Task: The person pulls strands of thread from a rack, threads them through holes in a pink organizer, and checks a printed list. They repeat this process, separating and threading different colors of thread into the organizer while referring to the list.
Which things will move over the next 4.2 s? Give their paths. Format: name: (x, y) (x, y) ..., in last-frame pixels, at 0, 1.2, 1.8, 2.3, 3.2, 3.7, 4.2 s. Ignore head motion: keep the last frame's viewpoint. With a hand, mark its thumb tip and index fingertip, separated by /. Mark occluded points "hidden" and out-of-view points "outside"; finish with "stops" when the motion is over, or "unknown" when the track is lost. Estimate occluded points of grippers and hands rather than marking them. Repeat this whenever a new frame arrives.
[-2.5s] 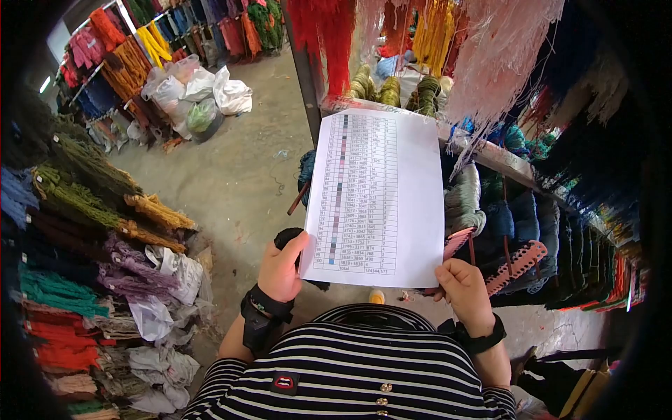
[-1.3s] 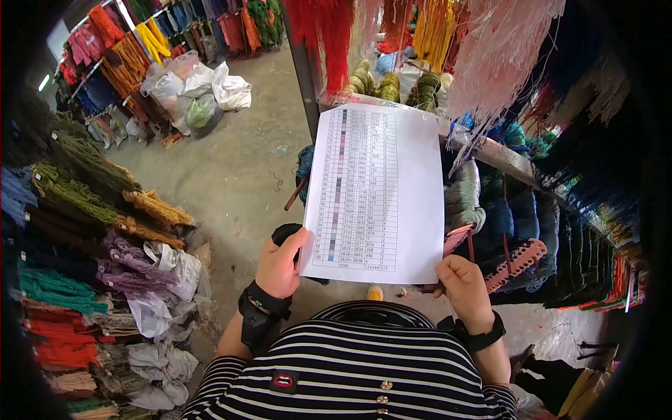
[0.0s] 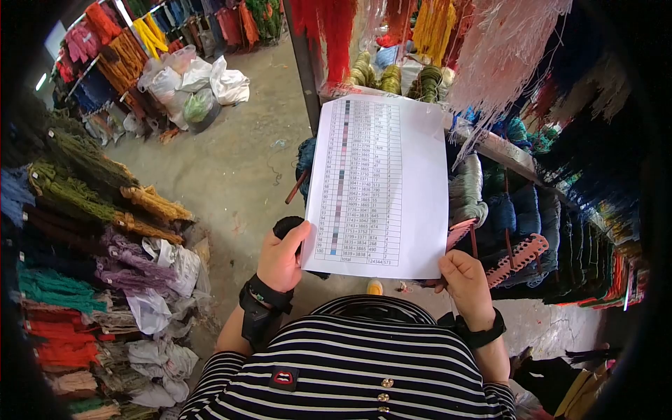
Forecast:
printed paper list: (378, 186) (377, 188) (377, 188) (378, 188) (378, 187) (377, 194) (378, 203)
black thread skein: (287, 226) (287, 228) (287, 228) (288, 227) (287, 227) (287, 229) (290, 210)
left hand: (303, 223)/(310, 232) (303, 226)/(309, 236) (305, 224)/(309, 237) (305, 224)/(314, 231) (307, 225)/(315, 233) (309, 238)/(310, 237) (300, 202)/(325, 199)

